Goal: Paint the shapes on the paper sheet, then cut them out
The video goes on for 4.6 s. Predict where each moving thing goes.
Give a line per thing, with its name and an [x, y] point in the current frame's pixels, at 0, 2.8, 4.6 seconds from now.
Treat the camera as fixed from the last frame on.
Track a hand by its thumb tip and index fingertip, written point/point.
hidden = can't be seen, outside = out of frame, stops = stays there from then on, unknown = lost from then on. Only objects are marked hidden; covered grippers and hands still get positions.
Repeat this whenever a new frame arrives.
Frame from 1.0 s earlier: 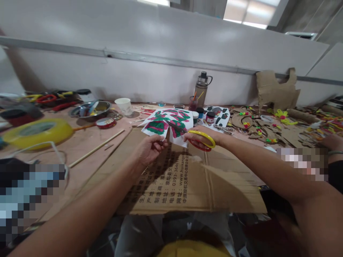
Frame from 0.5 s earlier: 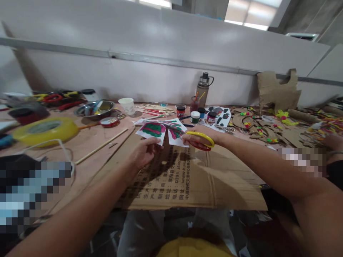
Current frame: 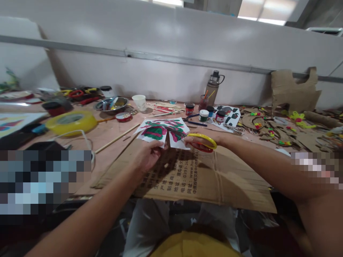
paper sheet with green and pink shapes: [165, 130] [194, 122] [196, 121]
left hand: [166, 144]/[159, 142] [177, 137]/[177, 131] unknown
right hand: [178, 142]/[189, 147] [190, 137]/[197, 147] [190, 141]/[205, 146]

